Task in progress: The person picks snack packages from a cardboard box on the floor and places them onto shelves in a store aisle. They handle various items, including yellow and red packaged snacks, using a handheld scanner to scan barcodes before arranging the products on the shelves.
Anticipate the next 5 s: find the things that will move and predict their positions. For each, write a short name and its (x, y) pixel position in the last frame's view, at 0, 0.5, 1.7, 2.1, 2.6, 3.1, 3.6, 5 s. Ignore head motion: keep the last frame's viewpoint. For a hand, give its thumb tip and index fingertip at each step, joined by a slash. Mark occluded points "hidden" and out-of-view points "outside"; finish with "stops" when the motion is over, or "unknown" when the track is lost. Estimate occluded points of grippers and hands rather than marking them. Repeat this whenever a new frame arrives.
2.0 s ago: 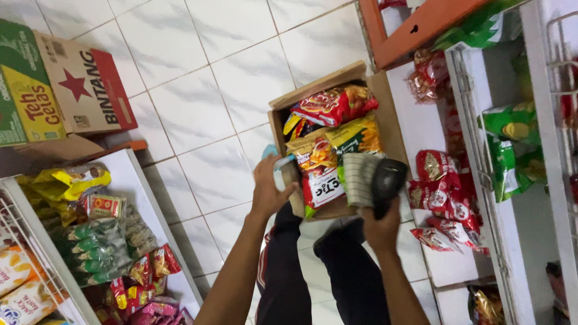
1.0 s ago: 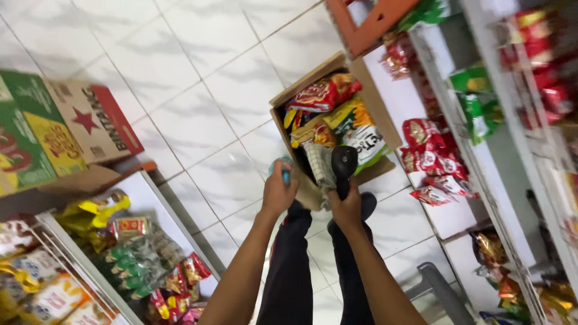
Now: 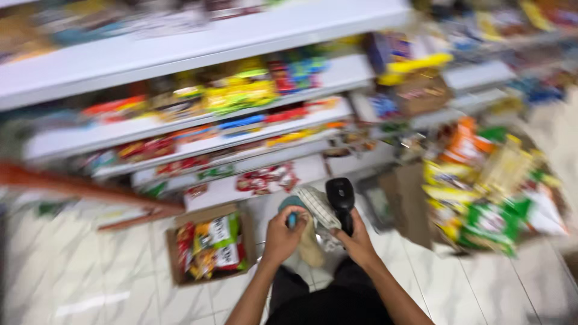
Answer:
black handheld barcode scanner: (341, 199) outside (575, 189) (573, 188) (560, 178) (567, 181) (570, 187) (557, 170)
checkered cloth: (318, 209) (498, 208) (534, 208) stops
tan wiping pad: (310, 244) (401, 238) (405, 216) (424, 220) (416, 213) (413, 210) (404, 215) (435, 157)
blue spray bottle: (291, 213) (389, 205) (424, 186) (399, 156) (403, 149) (400, 157) (392, 156) (392, 156)
left hand: (305, 218)/(303, 212) (428, 217)/(425, 211) (463, 188)/(458, 173) (422, 162)/(423, 154) (407, 165)/(416, 162) (434, 173)/(432, 163) (429, 202)/(425, 198) (441, 198)/(442, 191)
right hand: (331, 229)/(340, 202) (487, 234)/(518, 220) (439, 214)/(443, 210) (455, 218)/(458, 220) (449, 211)/(452, 211) (450, 211)/(449, 213) (449, 214)/(449, 216) (447, 214)/(454, 203)

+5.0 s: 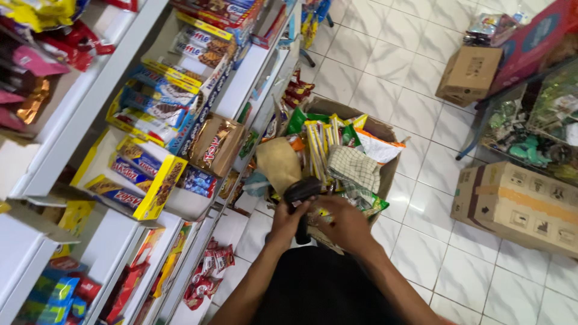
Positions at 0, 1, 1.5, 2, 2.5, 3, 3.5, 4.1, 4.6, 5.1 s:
black handheld barcode scanner: (302, 196) (368, 186) (375, 213) (369, 214) (364, 224) stops
checkered cloth: (354, 168) (429, 212) (403, 211) (384, 213) (375, 211) (378, 207) (362, 189) (355, 214) (364, 209) (361, 202)
yellow wafer stick pack: hidden hidden hidden hidden (313, 152) (318, 169) (339, 189) (325, 181) (316, 172) (316, 155)
left hand: (308, 204)/(306, 193) (360, 205)/(344, 176) (362, 230)/(355, 204) (355, 228)/(345, 203) (319, 179)/(310, 165) (325, 199)/(316, 177) (343, 221)/(344, 202) (335, 210)/(330, 195) (331, 186)/(330, 186) (328, 171)/(313, 164)
right hand: (317, 223)/(317, 203) (444, 207)/(437, 201) (410, 206)/(404, 204) (386, 210)/(383, 206) (384, 206)/(378, 198) (385, 206)/(382, 193) (362, 192)/(365, 179) (358, 217)/(357, 206) (369, 201)/(368, 195) (367, 193)/(366, 190)

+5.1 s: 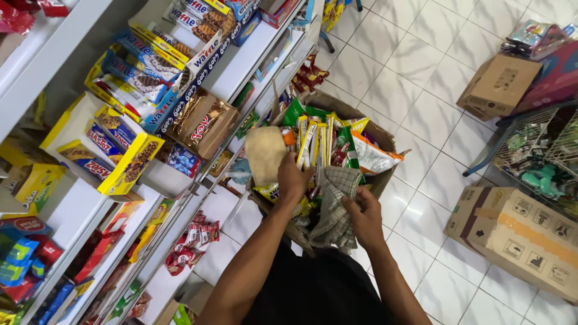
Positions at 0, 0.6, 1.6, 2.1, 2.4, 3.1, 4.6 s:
black handheld barcode scanner: (323, 233) (323, 233) (323, 233) (323, 233) (329, 217) (332, 243) (311, 236)
checkered cloth: (336, 206) (322, 211) (332, 219) (366, 176) stops
yellow wafer stick pack: (303, 149) (304, 168) (303, 185) (296, 197) (290, 204) (284, 209) (266, 201)
yellow wafer stick pack: (313, 146) (312, 159) (317, 187) (305, 194) (299, 203) (294, 206) (287, 200)
left hand: (313, 167)/(299, 157) (309, 191)/(311, 185) (310, 206)/(315, 208) (305, 206)/(313, 203) (301, 215)/(305, 209) (295, 217)/(299, 210) (281, 219)/(283, 205)
right hand: (344, 198)/(343, 194) (325, 204)/(325, 194) (335, 219)/(337, 212) (370, 197)/(373, 184) (329, 225)/(342, 204) (340, 241)/(331, 219) (315, 242)/(312, 224)

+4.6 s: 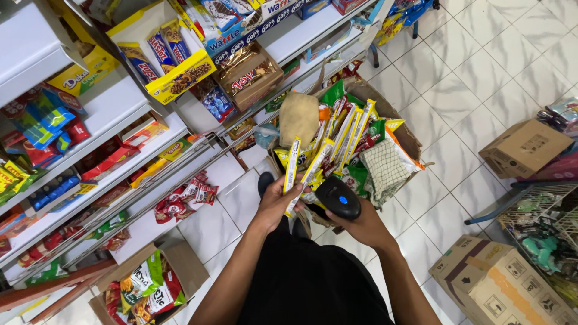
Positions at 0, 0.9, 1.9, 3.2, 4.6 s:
black handheld barcode scanner: (338, 199) (329, 200) (295, 128) (340, 50) (335, 37)
yellow wafer stick pack: (292, 166) (300, 168) (201, 92) outside hidden
yellow wafer stick pack: (312, 172) (313, 172) (229, 93) outside outside
left hand: (302, 186)/(305, 176) (306, 192)/(309, 185) (238, 111)/(228, 97) (196, 1)/outside outside
right hand: (328, 215)/(329, 200) (321, 213)/(327, 196) (269, 150)/(275, 133) (303, 43)/(315, 39) (290, 36)/(316, 9)

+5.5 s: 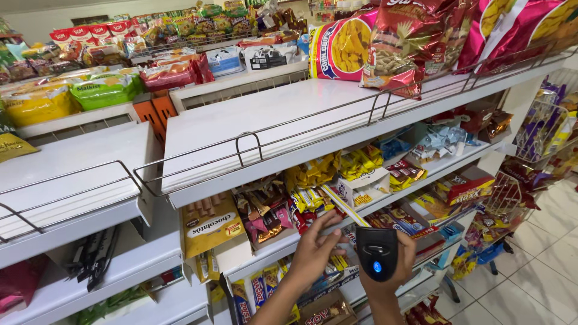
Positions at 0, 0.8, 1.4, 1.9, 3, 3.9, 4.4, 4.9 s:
black handheld barcode scanner: (377, 254) (402, 292) outside outside outside outside outside outside
left hand: (338, 231)/(335, 212) (371, 303)/(375, 286) outside outside outside outside outside outside
right hand: (362, 241)/(384, 233) (382, 300)/(385, 290) outside outside outside outside outside outside

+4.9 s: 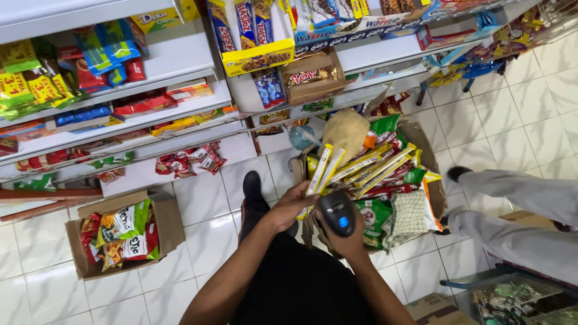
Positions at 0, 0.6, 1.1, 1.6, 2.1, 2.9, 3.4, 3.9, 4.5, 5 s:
black handheld barcode scanner: (337, 213) (355, 182) (346, 172) (289, 181) (271, 185) (252, 169) (279, 156) (335, 129) (378, 130) (405, 119)
yellow wafer stick pack: (319, 172) (323, 178) (302, 165) (258, 140) (244, 143) (240, 136) (255, 100) (277, 58) (332, 24) outside
yellow wafer stick pack: (330, 173) (332, 182) (312, 168) (267, 145) (254, 146) (251, 138) (271, 100) (297, 67) (358, 58) (390, 18)
left hand: (319, 197)/(323, 186) (323, 207)/(325, 190) (306, 193)/(312, 180) (256, 165)/(264, 162) (238, 168)/(248, 162) (237, 160)/(243, 149) (253, 128)/(263, 115) (297, 75)/(297, 60) (354, 49)/(351, 42) (413, 7)/outside
right hand: (321, 218)/(329, 199) (333, 187)/(337, 185) (318, 175)/(327, 166) (274, 199)/(286, 182) (267, 207)/(273, 188) (237, 185)/(250, 168) (249, 160)/(264, 153) (304, 129)/(318, 120) (348, 118)/(367, 112) (376, 90)/(409, 92)

